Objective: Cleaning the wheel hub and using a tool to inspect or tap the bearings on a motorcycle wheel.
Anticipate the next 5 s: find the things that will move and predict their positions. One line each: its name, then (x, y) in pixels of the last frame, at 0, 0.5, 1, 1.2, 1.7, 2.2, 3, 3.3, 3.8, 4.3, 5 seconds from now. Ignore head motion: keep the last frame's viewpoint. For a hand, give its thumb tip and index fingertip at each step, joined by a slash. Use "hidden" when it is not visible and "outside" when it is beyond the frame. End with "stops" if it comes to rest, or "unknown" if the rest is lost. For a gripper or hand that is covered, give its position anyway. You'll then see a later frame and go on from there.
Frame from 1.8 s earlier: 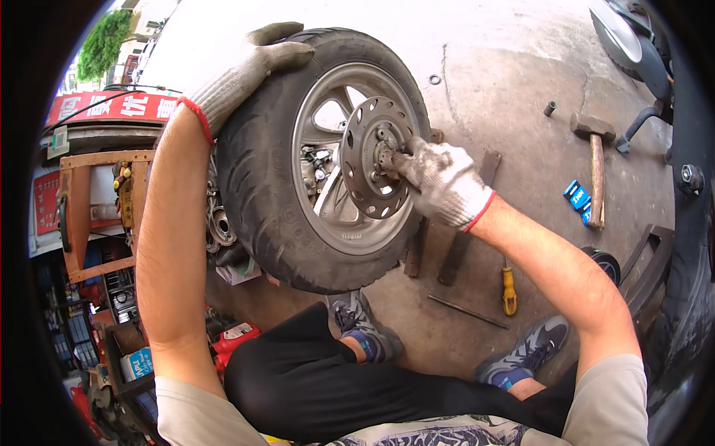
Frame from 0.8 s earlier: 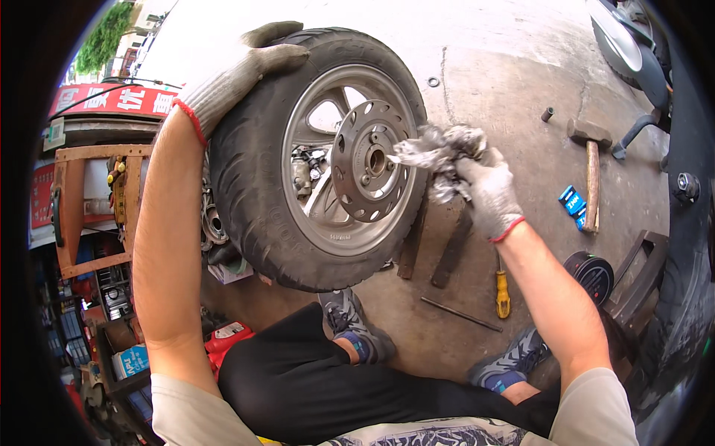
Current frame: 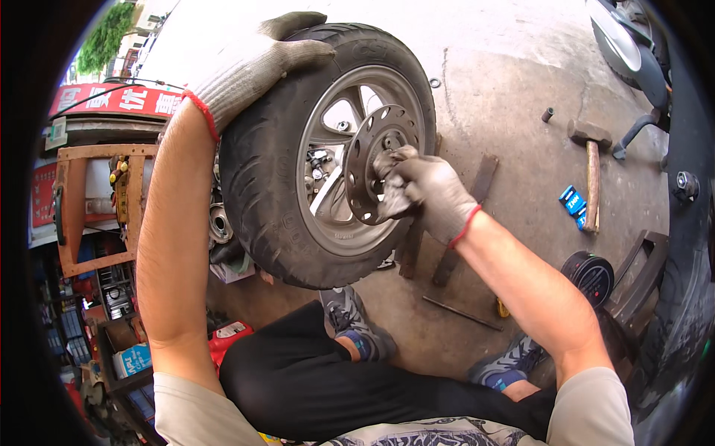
dirty white rag: (395, 183) (406, 165) (423, 154) (400, 162) (407, 186) (382, 180) (384, 171) (431, 169) (377, 170) (446, 197) (340, 228)
left hand: (319, 52)/(312, 22) (331, 46)/(323, 17) (327, 40)/(321, 19) (324, 38)/(319, 19) (312, 43)/(304, 25) (312, 45)/(305, 25) (313, 47)/(305, 26) (297, 53)/(297, 33) (306, 45)/(305, 27) (277, 72)/(281, 41) (254, 106)/(252, 57)
right hand: (393, 163)/(386, 159) (410, 182)/(396, 162) (410, 170)/(395, 158) (408, 177)/(397, 158) (419, 166)/(405, 159) (386, 165)/(374, 163) (394, 173)/(382, 166) (454, 170)/(439, 153) (380, 178)/(381, 164) (455, 189)/(443, 188) (371, 243)/(374, 233)

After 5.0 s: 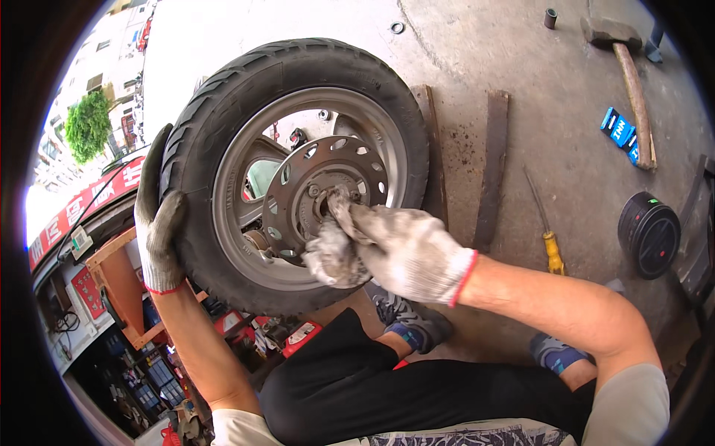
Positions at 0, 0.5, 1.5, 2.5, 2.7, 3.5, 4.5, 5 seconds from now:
motorcycle wheel with tire: (295, 178) (293, 181) (314, 175) (322, 200) (314, 205) (281, 226) (257, 242) (286, 238)
dirty white rag: (334, 248) (334, 241) (420, 219) (416, 242) (414, 236) (339, 269) (484, 187) (297, 189)
left hand: (176, 195)/(165, 133) (174, 193)/(166, 125) (191, 210)/(179, 153) (222, 239)/(184, 161) unknown
right hand: (373, 253)/(374, 239) (357, 220)/(353, 217) (448, 213)/(432, 186) (451, 246)/(414, 206) (440, 239)/(413, 199) (365, 258)/(360, 243) (477, 173)/(482, 162) (245, 154)/(280, 176)

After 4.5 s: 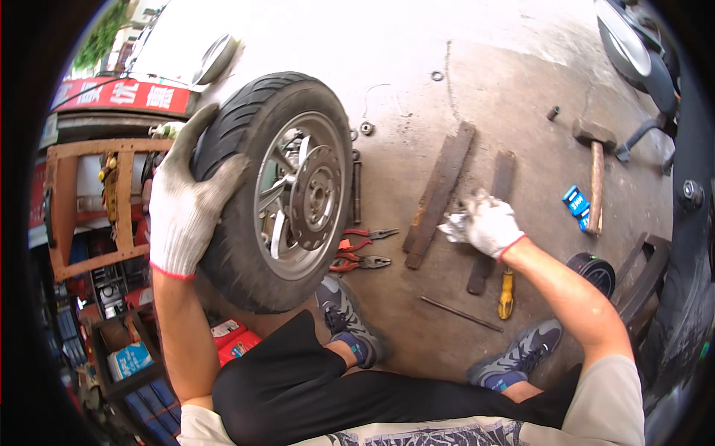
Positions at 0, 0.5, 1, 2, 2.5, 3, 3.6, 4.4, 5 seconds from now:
motorcycle wheel with tire: (274, 192) (289, 205) (383, 202) (471, 200) (462, 199) stops
dirty white rag: (459, 223) (348, 156) (472, 185) (583, 226) (559, 215) (390, 228) (371, 245) (433, 259) (424, 265)
yellow-handled screwdriver: (507, 281) (507, 281) (507, 281) (507, 281) (507, 281) (507, 281) (517, 305) (524, 305) (522, 219)
left hand: (239, 159)/(215, 109) (233, 192)/(254, 184) (323, 248)/(345, 243) (393, 226)/(371, 201) (375, 223)/(363, 194) (391, 238)/(390, 210) (363, 212)/(384, 218) (427, 274)/(446, 247) (428, 263)/(436, 260)
right hand: (458, 210)/(461, 204) (322, 103)/(332, 140) (410, 93)/(401, 114) (582, 195)/(577, 202) (551, 184)/(553, 182) (435, 266)/(434, 250) (507, 326)/(513, 310) (574, 326)/(561, 329) (442, 250)/(440, 247)

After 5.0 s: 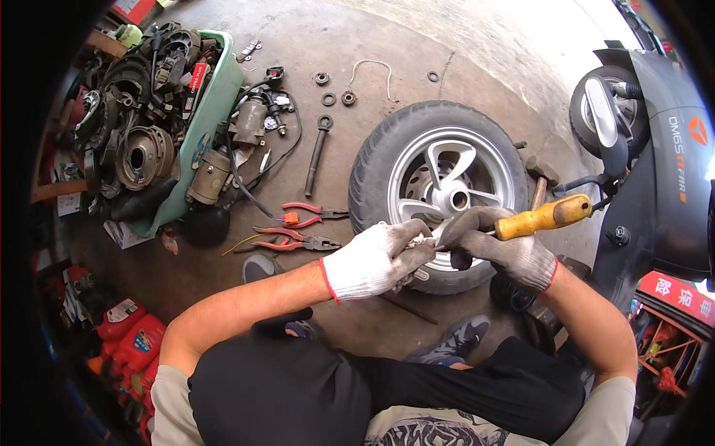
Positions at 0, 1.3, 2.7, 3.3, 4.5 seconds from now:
dirty white rag: (420, 254) (385, 200) (384, 200) (384, 201) (373, 201)
yellow-handled screwdriver: (512, 226) (508, 195) (501, 248) (507, 243) (493, 261)
left hand: (433, 252)/(428, 250) (385, 205)/(380, 193) (386, 204)/(381, 194) (385, 208)/(380, 195) (375, 207)/(374, 191)
right hand: (459, 242)/(446, 238) (469, 201)/(469, 193) (479, 220)/(469, 209) (475, 222)/(468, 208) (472, 222)/(459, 207)

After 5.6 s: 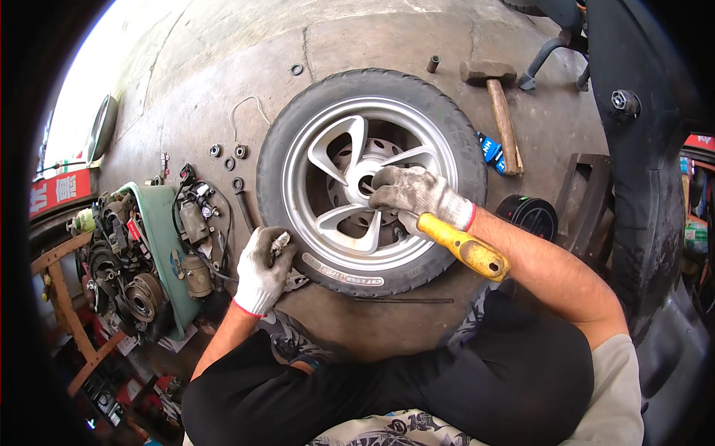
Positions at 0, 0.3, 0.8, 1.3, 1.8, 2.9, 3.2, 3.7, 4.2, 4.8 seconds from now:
yellow-handled screwdriver: (441, 232) (448, 207) (435, 184) (387, 123) (332, 119) (404, 110) (381, 101) (341, 135) (452, 164) (423, 129)
right hand: (390, 206)/(375, 200) (388, 207)/(375, 201) (410, 202)/(387, 201) (386, 182)/(381, 175) (370, 183)/(376, 180) (377, 188)/(376, 185) (387, 186)/(378, 182) (363, 186)/(374, 179) (382, 186)/(375, 184) (378, 186)/(376, 185)

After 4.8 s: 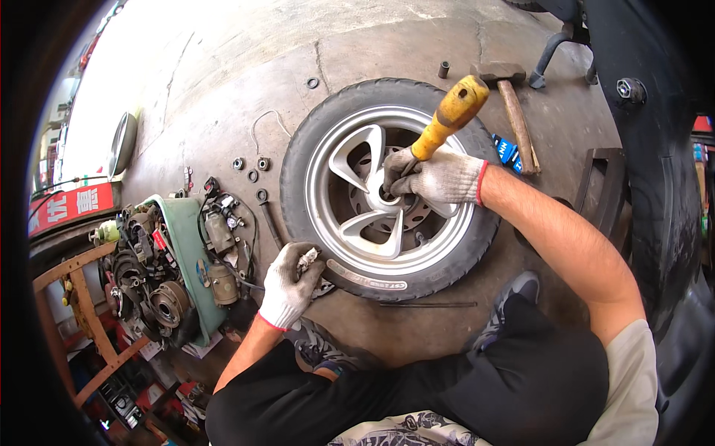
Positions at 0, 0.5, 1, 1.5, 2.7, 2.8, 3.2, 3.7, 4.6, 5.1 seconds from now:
dirty white rag: (309, 262) (314, 257) (305, 236) (366, 268) (333, 246) (335, 248) (339, 247) (364, 241) (428, 167) (413, 176)
yellow-handled screwdriver: (436, 134) (478, 144) (518, 170) (487, 231) (428, 303) (426, 298) (380, 302) stops
left hand: (320, 266)/(314, 252) (326, 262)/(319, 246) (303, 234)/(310, 210) (368, 261)/(365, 259) (324, 241)/(325, 220) (327, 244)/(328, 223) (332, 240)/(328, 226) (349, 236)/(361, 231) (342, 236)/(315, 199) (343, 231)/(311, 194)
right hand: (397, 192)/(395, 191) (408, 186)/(408, 181) (433, 186)/(428, 184) (409, 253)/(403, 251) (464, 309)/(465, 299) (465, 305)/(464, 295) (416, 307)/(421, 295) (360, 238)/(358, 228) (429, 179)/(409, 162) (419, 180)/(419, 170)

